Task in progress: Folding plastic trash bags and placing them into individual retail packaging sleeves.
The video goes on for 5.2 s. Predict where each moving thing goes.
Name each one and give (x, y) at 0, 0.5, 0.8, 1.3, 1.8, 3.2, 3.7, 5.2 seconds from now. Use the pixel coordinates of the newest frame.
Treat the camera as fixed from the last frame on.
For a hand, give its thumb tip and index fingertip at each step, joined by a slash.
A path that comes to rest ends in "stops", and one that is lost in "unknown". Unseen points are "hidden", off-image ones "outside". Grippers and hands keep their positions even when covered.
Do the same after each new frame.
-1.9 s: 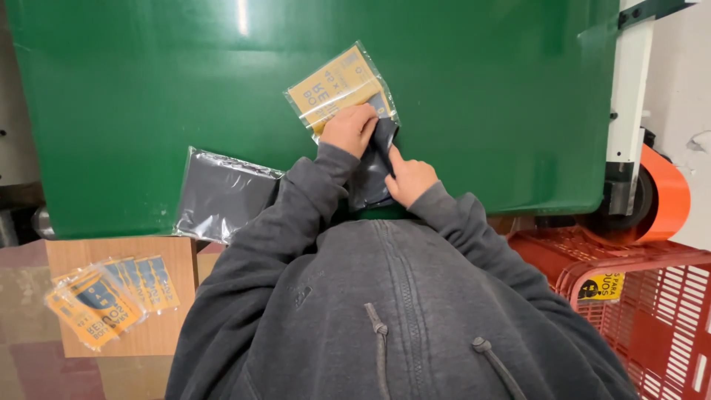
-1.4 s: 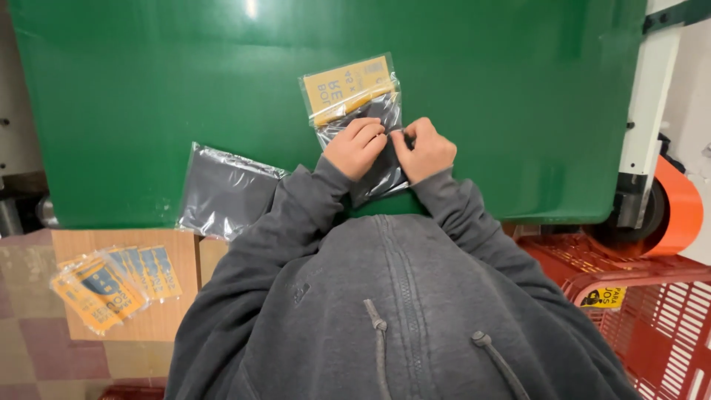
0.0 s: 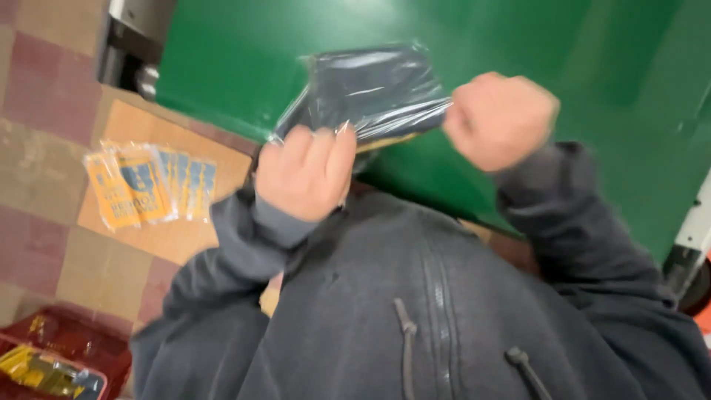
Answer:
yellow printed packaging sleeve: (372, 94) (363, 121) (366, 124) (359, 197) outside (574, 363) hidden hidden
black plastic trash bag: (372, 98) (362, 125) (367, 128) hidden hidden hidden hidden hidden
left hand: (344, 136)/(350, 115) (347, 171)/(370, 159) (375, 164)/(385, 160) (416, 245)/(420, 241) (417, 248)/(425, 255) (537, 318)/(547, 310) (346, 109)/(324, 123) (417, 126)/(451, 76)
right hand: (457, 93)/(459, 96) (417, 140)/(423, 144) (415, 158)/(421, 142) (408, 240)/(417, 219) (638, 392)/(657, 392) (503, 300)/(509, 300) (553, 269)/(544, 277) (535, 92)/(593, 105)

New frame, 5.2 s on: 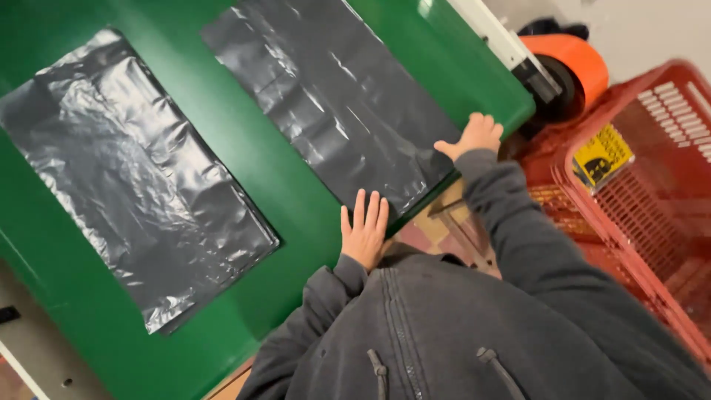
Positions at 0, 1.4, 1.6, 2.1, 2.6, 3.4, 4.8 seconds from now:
black plastic trash bag: (333, 100) (300, 98) (294, 85) (297, 69) (295, 82) (344, 119) (245, 160)
black plastic trash bag: (136, 178) (136, 178) (136, 178) (136, 178) (136, 178) (136, 178) (95, 229)
left hand: (397, 237)/(386, 201) (211, 102)/(203, 106) (245, 96)/(226, 82) (198, 124)/(254, 104) (285, 142)/(250, 117) (318, 155)/(322, 158) (188, 309)/(181, 296)
right hand: (437, 147)/(475, 123) (306, 41)/(302, 11) (311, 56)/(306, 30) (345, 66)/(339, 61) (329, 128)/(324, 99) (354, 171)/(344, 164) (214, 264)/(213, 260)

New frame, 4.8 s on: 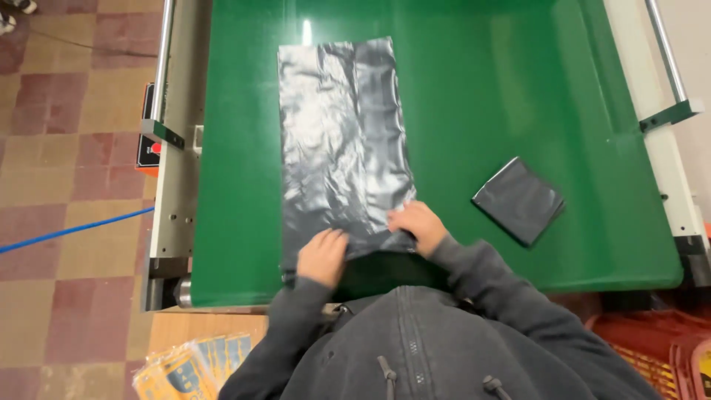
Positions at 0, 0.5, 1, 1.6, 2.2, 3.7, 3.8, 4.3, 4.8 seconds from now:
black plastic trash bag: (344, 156) (387, 140) (396, 136) (408, 154) (400, 196) (424, 220) (427, 221) (437, 216) (433, 255)
yellow printed packaging sleeve: hidden hidden hidden hidden hidden (196, 384) (198, 388) (202, 383) (351, 209)
left hand: (346, 250)/(348, 237) (332, 110)/(325, 108) (383, 116)/(371, 110) (352, 149)/(339, 133) (367, 234)/(365, 214) (257, 332)/(253, 331) (242, 367)/(237, 367) (219, 383)/(220, 382) (387, 250)/(377, 234)
right hand: (393, 232)/(391, 227) (434, 115)/(439, 110) (429, 102)/(435, 98) (448, 188)/(453, 174) (422, 198)/(440, 160) (441, 199)/(451, 185) (442, 201)/(452, 181) (460, 198)/(464, 189) (468, 252)/(465, 239)

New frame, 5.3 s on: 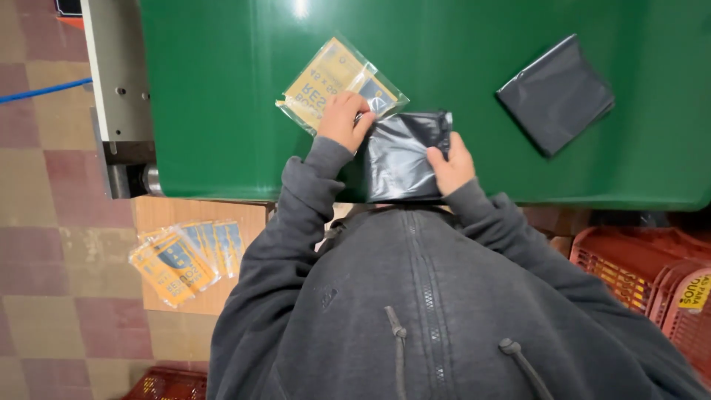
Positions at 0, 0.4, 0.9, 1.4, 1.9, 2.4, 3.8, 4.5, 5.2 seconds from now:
black plastic trash bag: (555, 94) (555, 94) (555, 94) (555, 94) hidden hidden (535, 138) (497, 215) (483, 201)
black plastic trash bag: (405, 156) (374, 164) (380, 155) (387, 182) (366, 162) (275, 182) (264, 165) stops
yellow printed packaging sleeve: (339, 89) (338, 88) (343, 101) (376, 165) (331, 174) (245, 200) (263, 165) stops
yellow printed packaging sleeve: hidden hidden hidden hidden hidden hidden (127, 302) (421, 126) (432, 116)
left hand: (376, 121)/(367, 111) (371, 118)/(374, 110) (371, 140)/(368, 139) (349, 210)/(342, 213) (270, 228)/(267, 230) (160, 309)/(154, 322) (124, 311)/(126, 309) (433, 167)/(425, 159) (442, 158)/(437, 153)
right hand: (426, 151)/(433, 143) (385, 151)/(382, 132) (391, 119)/(405, 122) (407, 209)/(420, 202) (371, 160)/(385, 168) (260, 155)/(270, 160) (536, 153)/(576, 146) (523, 224)/(526, 202) (505, 215)/(511, 201)

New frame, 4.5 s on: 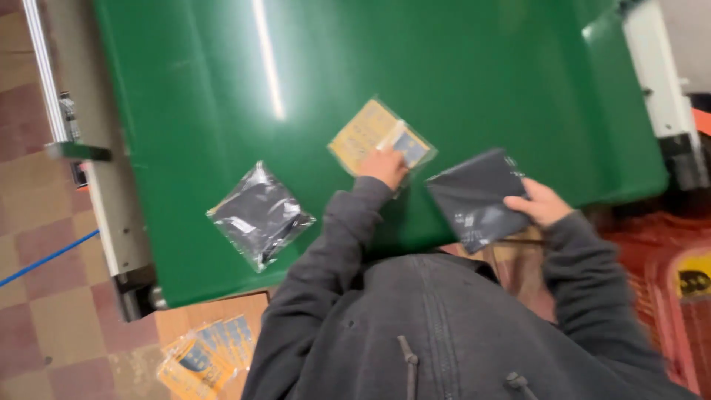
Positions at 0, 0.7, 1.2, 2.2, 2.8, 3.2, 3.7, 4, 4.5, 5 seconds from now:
black plastic trash bag: (480, 200) (458, 190) (429, 185) (393, 200) (387, 199) (381, 204) (383, 210) (389, 217) (382, 231) (356, 247)
yellow printed packaging sleeve: (380, 142) (382, 129) (381, 122) (382, 142) (359, 145) (356, 151) (360, 159) (380, 197) (372, 212) (349, 247)
left hand: (404, 173)/(395, 168) (404, 162)/(398, 157) (415, 161)/(404, 142) (420, 165)/(421, 159) (353, 189)/(337, 189) (339, 207)/(327, 206) (340, 215)/(333, 218) (357, 245)/(349, 246) (344, 260)/(346, 267) (310, 274)/(315, 280)
right hand: (504, 199)/(502, 179) (482, 194)/(483, 180) (450, 194)/(451, 179) (410, 198)/(415, 187) (405, 179)/(416, 169) (409, 173)/(411, 174) (416, 191)/(421, 192) (428, 216)/(436, 219) (427, 229)/(434, 237) (406, 232)/(420, 241)

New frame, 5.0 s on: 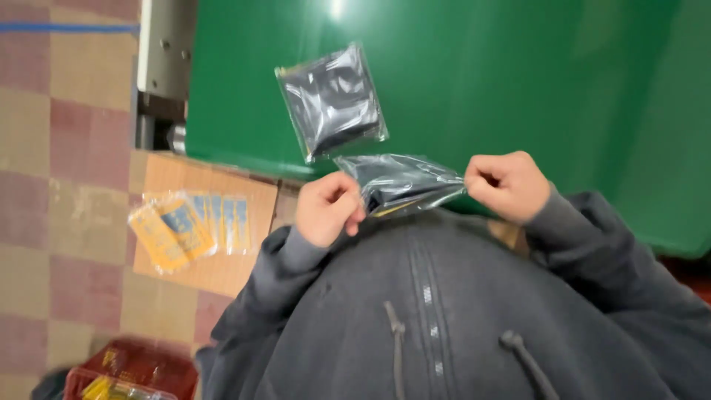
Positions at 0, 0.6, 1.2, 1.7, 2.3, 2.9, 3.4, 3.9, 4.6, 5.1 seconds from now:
black plastic trash bag: (400, 187) (348, 101) (359, 107) hidden hidden hidden hidden hidden hidden hidden
yellow printed packaging sleeve: (332, 102) hidden hidden (443, 202) hidden hidden hidden hidden hidden hidden
yellow printed packaging sleeve: (400, 183) (348, 99) (359, 104) (474, 194) (680, 353) hidden hidden hidden hidden hidden
black plastic trash bag: hidden hidden hidden hidden hidden outside (505, 67) (532, 81) (483, 24) (484, 18)
left hand: (349, 198)/(354, 206) (334, 157)/(324, 150) (349, 163)/(348, 156) (369, 167)/(377, 167) (404, 173)/(403, 177) (484, 230)/(494, 199) (452, 220)/(471, 178) (461, 195)/(464, 180) outside (471, 16)/outside
right hand: (465, 188)/(476, 201) (406, 124)/(415, 129) (362, 177)/(360, 127) (509, 216)/(513, 209) outside (666, 289)/(696, 274) (545, 149)/(589, 145) (613, 140)/(640, 118) outside outside

